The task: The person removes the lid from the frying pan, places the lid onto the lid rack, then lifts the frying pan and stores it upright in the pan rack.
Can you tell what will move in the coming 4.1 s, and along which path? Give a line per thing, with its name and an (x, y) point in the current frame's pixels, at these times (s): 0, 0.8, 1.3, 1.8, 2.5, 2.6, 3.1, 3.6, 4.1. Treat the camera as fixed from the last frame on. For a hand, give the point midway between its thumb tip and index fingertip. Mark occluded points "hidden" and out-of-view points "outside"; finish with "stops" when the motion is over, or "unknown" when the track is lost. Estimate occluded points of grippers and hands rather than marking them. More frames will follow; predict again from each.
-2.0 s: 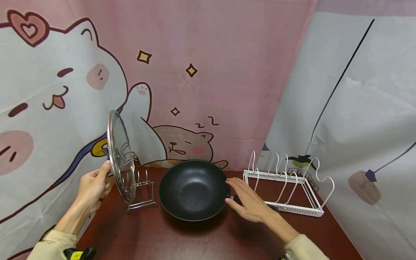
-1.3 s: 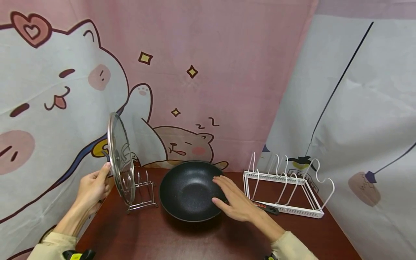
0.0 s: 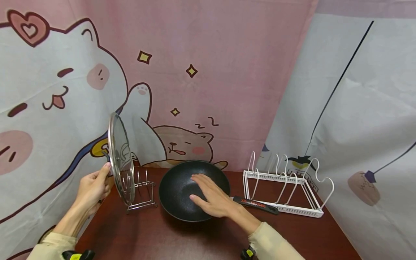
right hand: (195, 187) (180, 188) (174, 188) (169, 187) (160, 185) (159, 185) (156, 182) (154, 181) (152, 182)

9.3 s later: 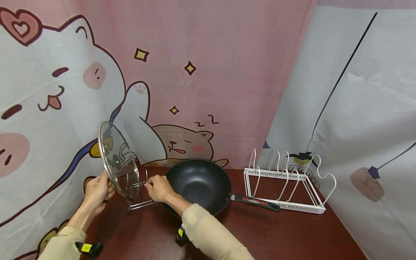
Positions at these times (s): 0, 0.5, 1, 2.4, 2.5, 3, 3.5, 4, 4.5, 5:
glass lid with metal rim: (119, 162) (116, 163) (117, 165) (123, 169) (122, 170) stops
left hand: (111, 175) (112, 176) (116, 176) (120, 180) (119, 180) stops

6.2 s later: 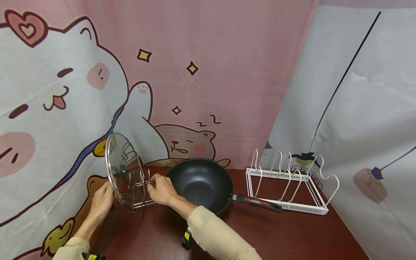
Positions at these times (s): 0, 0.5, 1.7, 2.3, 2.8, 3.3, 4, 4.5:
left hand: (119, 184) (116, 181) (108, 186) (98, 182) (100, 177) (111, 173) (128, 173) (146, 178)
right hand: (153, 183) (153, 186) (154, 198) (162, 201) (170, 202) (179, 200) (192, 198) (200, 197)

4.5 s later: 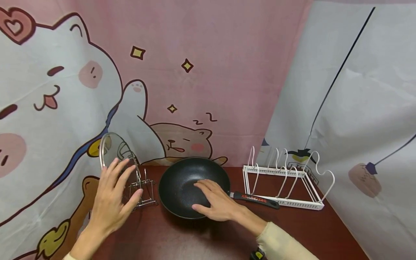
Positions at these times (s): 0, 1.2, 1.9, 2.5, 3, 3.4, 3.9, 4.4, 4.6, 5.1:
left hand: (141, 178) (180, 189) (180, 196) (177, 199) (174, 200) (173, 201) (172, 199) (172, 196) (172, 195) (173, 192)
right hand: (197, 196) (233, 193) (244, 194) (248, 195) (249, 198) (250, 198) (249, 200) (250, 206) (251, 208) (251, 211)

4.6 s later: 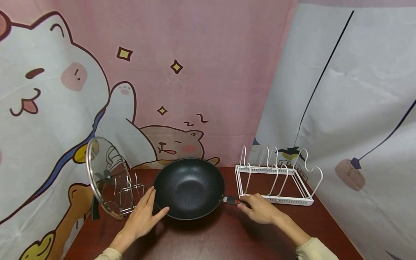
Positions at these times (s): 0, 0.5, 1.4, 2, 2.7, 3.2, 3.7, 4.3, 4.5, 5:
left hand: (165, 198) (165, 196) (166, 201) (166, 202) (167, 199) (168, 197) (168, 195) (168, 192) (168, 191) (175, 196)
right hand: (244, 208) (244, 211) (242, 214) (241, 216) (241, 220) (240, 224) (238, 227) (236, 230) stops

